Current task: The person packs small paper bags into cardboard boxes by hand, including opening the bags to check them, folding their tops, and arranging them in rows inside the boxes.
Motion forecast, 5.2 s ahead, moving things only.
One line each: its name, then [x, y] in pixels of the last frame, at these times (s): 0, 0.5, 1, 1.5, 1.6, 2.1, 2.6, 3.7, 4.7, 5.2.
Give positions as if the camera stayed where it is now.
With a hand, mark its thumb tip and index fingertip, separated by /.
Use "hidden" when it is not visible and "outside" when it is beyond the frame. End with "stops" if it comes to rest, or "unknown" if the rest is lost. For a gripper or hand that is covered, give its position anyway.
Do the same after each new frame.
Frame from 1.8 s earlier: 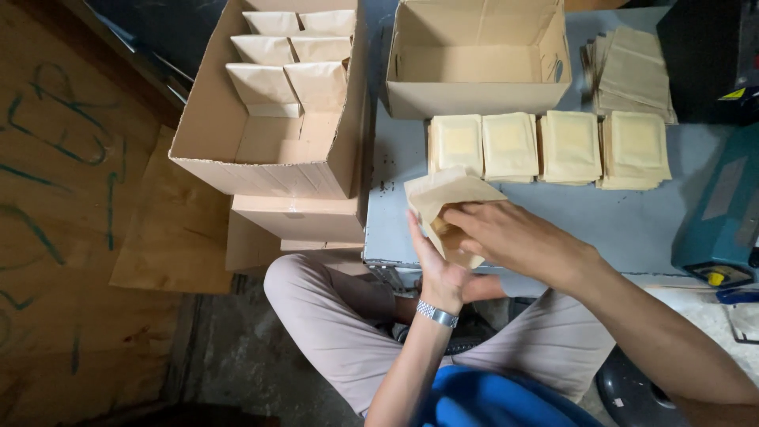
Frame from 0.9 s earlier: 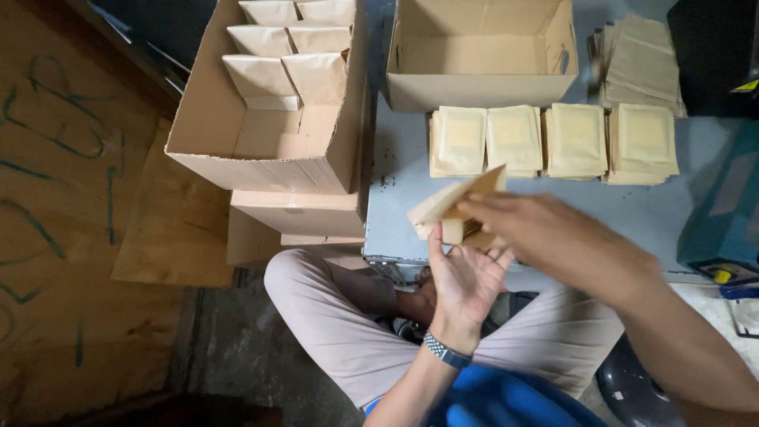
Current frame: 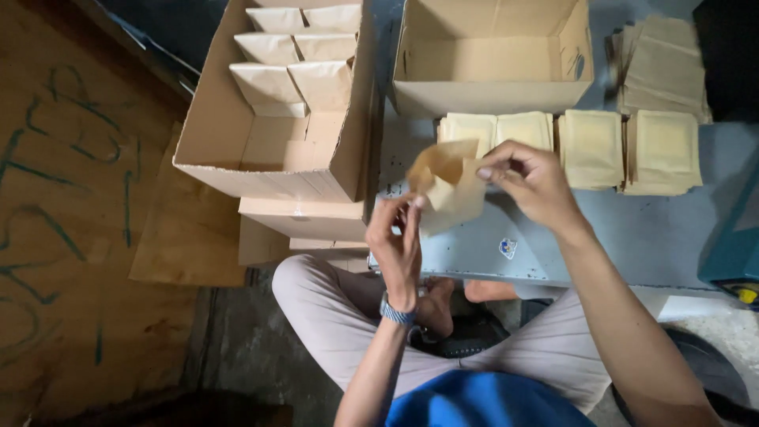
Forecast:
filled brown paper bag: [448, 187] [462, 173] [467, 175] [481, 209] [482, 210] [483, 207] [485, 217] [492, 241] [484, 239] [481, 220]
left hand: [420, 199]/[421, 195] [422, 184]/[420, 186] [426, 188]/[423, 187] [445, 220]/[434, 208] [457, 229]/[441, 213] [449, 224]/[440, 223] [467, 238]/[438, 205] [457, 233]/[448, 211] [442, 226]/[450, 234] [505, 286]/[483, 248]
right hand: [482, 177]/[484, 171] [512, 163]/[523, 159] [517, 169]/[524, 164] [516, 223]/[521, 202] [513, 238]/[520, 206] [513, 217]/[526, 212] [502, 229]/[528, 210] [517, 235]/[513, 206] [522, 226]/[512, 237] [511, 233]/[502, 208]

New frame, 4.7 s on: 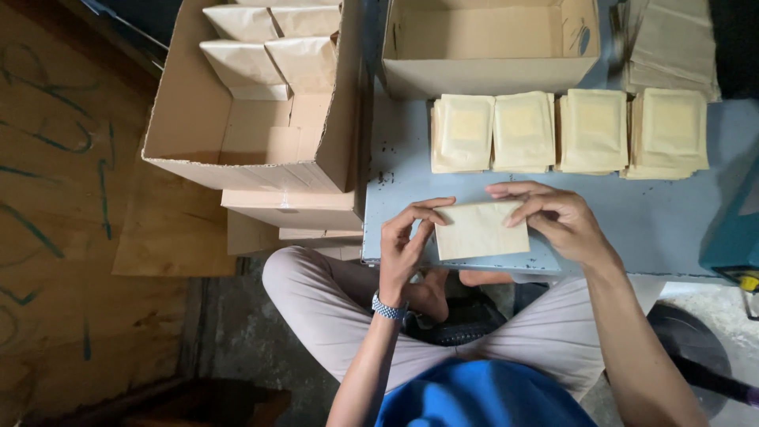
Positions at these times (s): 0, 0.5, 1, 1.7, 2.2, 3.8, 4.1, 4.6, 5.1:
filled brown paper bag: [480, 230] [477, 210] [483, 222] [478, 223] [265, 53] [282, 78] stops
flat brown paper bag: [675, 45] [675, 45] [675, 45] [675, 45] [675, 45] [675, 45] [675, 45] [650, 29] [645, 28]
left hand: [436, 217]/[444, 225] [501, 279]/[479, 240] [462, 205]/[458, 184] [448, 216]/[446, 203] [217, 59]/[215, 37] [289, 107]/[308, 119] [251, 82]/[246, 72] [400, 186]/[401, 178] [397, 184]/[399, 179]
right hand: [520, 216]/[509, 227] [508, 225]/[499, 196] [508, 214]/[502, 209] [501, 211]/[499, 206] [292, 46]/[286, 13] [400, 71]/[408, 61] [520, 78]/[521, 71] [615, 77]/[638, 37] [651, 34]/[648, 38]

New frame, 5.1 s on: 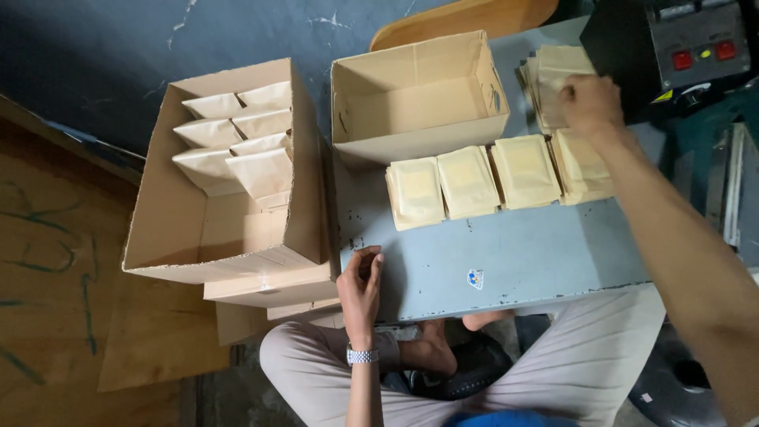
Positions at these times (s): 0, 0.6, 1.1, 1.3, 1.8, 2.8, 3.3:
flat brown paper bag: [565, 81] [444, 260] [450, 268] stops
bunch of pale yellow sachets: [584, 165] [584, 165] [584, 165] [584, 165] [584, 165] [584, 152] [610, 147]
left hand: [378, 253]/[379, 248] [378, 252]/[376, 245] [419, 277]/[399, 245] [414, 271]/[396, 246] stops
right hand: [567, 88]/[566, 90] [482, 304]/[481, 288] [488, 288]/[484, 279] [489, 290]/[485, 280] [497, 285]/[485, 286] [564, 168]/[598, 147] [600, 157]/[630, 136]

